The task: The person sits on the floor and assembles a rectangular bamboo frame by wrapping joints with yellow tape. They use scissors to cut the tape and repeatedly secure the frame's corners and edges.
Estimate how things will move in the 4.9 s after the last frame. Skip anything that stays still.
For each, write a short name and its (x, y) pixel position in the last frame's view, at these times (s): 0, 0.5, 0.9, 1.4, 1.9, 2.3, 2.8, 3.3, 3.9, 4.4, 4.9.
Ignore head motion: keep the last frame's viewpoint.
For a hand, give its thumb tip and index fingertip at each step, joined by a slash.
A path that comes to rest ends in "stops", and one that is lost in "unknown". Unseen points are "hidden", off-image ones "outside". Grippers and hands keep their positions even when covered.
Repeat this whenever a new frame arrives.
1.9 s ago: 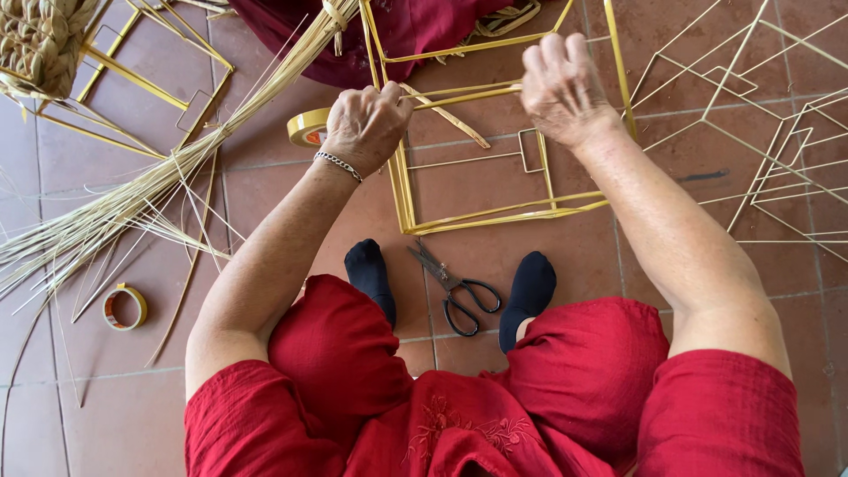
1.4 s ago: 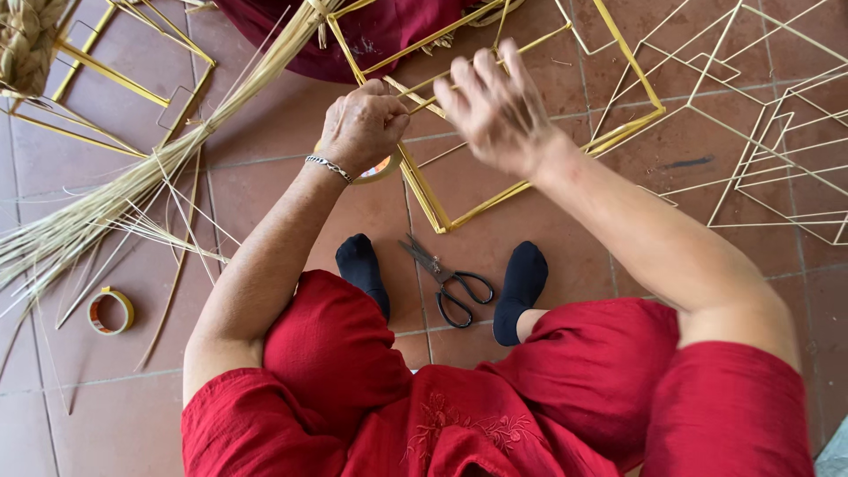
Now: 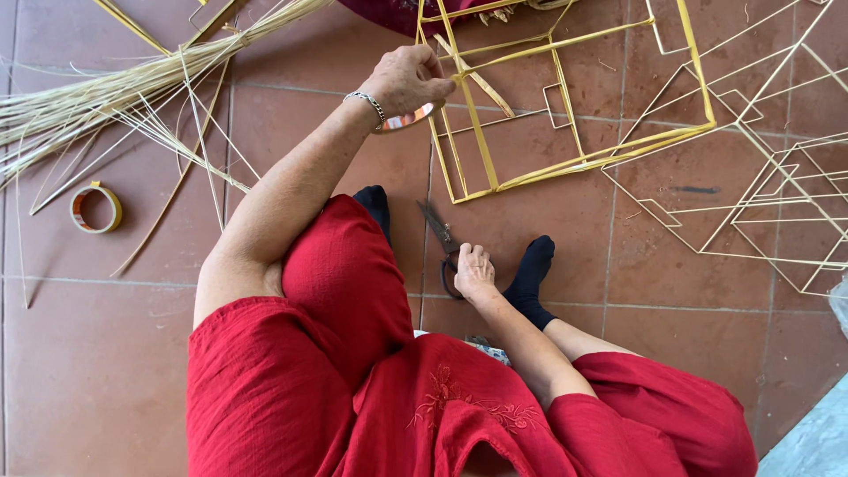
black-handled scissors: (448, 248) (454, 246) (484, 248) (489, 152) (474, 134) (478, 251) (463, 257) stops
large yellow tape roll: (408, 113) (408, 112) (410, 105) (415, 106) (413, 113) (379, 148) (413, 130) (470, 101) (365, 14) (384, 18) (446, 44)
yellow-taped rectangular box frame: (556, 80) (554, 65) (554, 47) (555, 46) (549, 50) (567, 102) (567, 102) (517, 131) (555, 107) (577, 162) (559, 107)
left hand: (447, 86)/(430, 84) (443, 81)/(438, 79) (444, 73)/(438, 72) (446, 68)/(444, 69) (442, 78)/(440, 78) (417, 151)/(411, 147) (483, 222)/(483, 218) (484, 26)/(483, 36) outside outside outside
right hand: (461, 273)/(465, 253) (468, 269)/(473, 249) (503, 254)/(484, 235) (540, 127)/(490, 165) (501, 110)/(476, 146) (467, 242)/(464, 251) (447, 278)/(456, 258) (530, 208)/(569, 179) (640, 162)/(627, 158) (713, 149)/(699, 156) (672, 62)/(675, 62)

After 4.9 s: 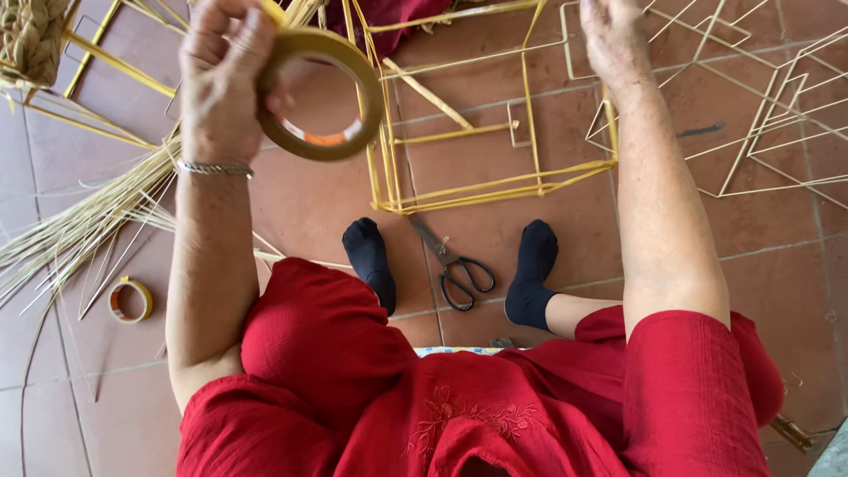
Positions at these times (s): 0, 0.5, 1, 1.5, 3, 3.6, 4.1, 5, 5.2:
large yellow tape roll: (319, 97) (454, 119) (472, 118) (487, 91) (461, 70) (312, 128) (276, 119) (340, 138) (339, 139)
yellow-taped rectangular box frame: (484, 93) (468, 76) (468, 76) (468, 93) (466, 93) (457, 86) (458, 83) (463, 85) (458, 79)
left hand: (262, 20)/(263, 30) (462, 88)/(469, 76) (492, 118)/(495, 100) (474, 88)/(478, 84) (462, 46)/(461, 43) (352, 97)/(315, 93) (359, 94)/(355, 87) (375, 109)/(352, 105) (368, 105)/(359, 98)
right hand: (585, 0)/outside (510, 85)/(508, 75) (517, 105)/(525, 106) (568, 58)/(574, 61) (548, 61)/(550, 62) (549, 64)/(553, 65) (544, 62)/(556, 47) (490, 55)/(498, 66) (429, 65)/(435, 77)

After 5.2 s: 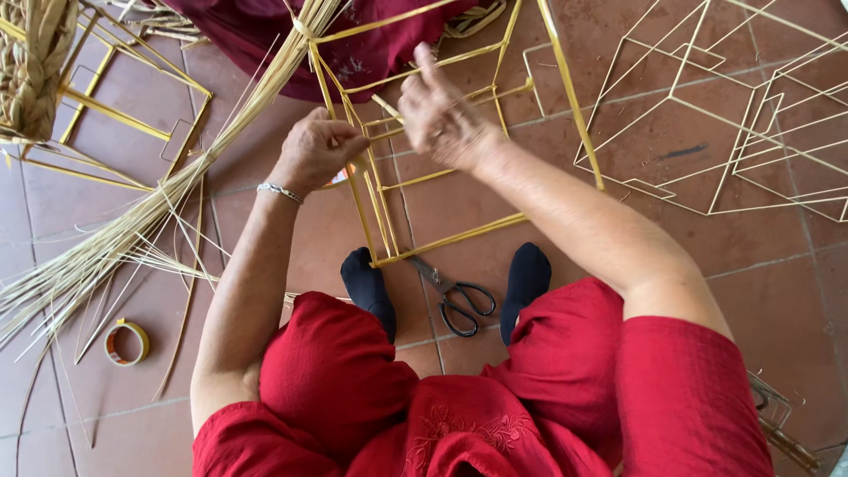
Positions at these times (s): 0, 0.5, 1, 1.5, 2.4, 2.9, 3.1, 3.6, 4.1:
black-handled scissors: (448, 289) (448, 289) (448, 289) (461, 276) (467, 273) (462, 266) (426, 195) (381, 165) (408, 190)
large yellow tape roll: (339, 174) (341, 171) (344, 168) (346, 165) (343, 174) (345, 167) (345, 167) (343, 165) (324, 188)
yellow-taped rectangular box frame: (457, 122) (451, 129) (451, 123) (454, 118) (425, 99) (412, 90) (405, 89) (390, 88) (395, 81)
left hand: (367, 141)/(359, 134) (370, 152)/(361, 150) (370, 123)/(354, 133) (334, 144)/(326, 118) (346, 134)/(346, 134) (347, 129)/(348, 126) (343, 125)/(346, 125) (343, 120)/(343, 122) (334, 146)/(336, 149)
right hand: (427, 103)/(433, 115) (480, 109)/(489, 104) (456, 125)/(468, 127) (461, 312)/(461, 292) (489, 291)/(482, 272) (472, 282)/(452, 251) (445, 198)/(445, 221) (374, 139)/(385, 175) (411, 190)/(428, 210)

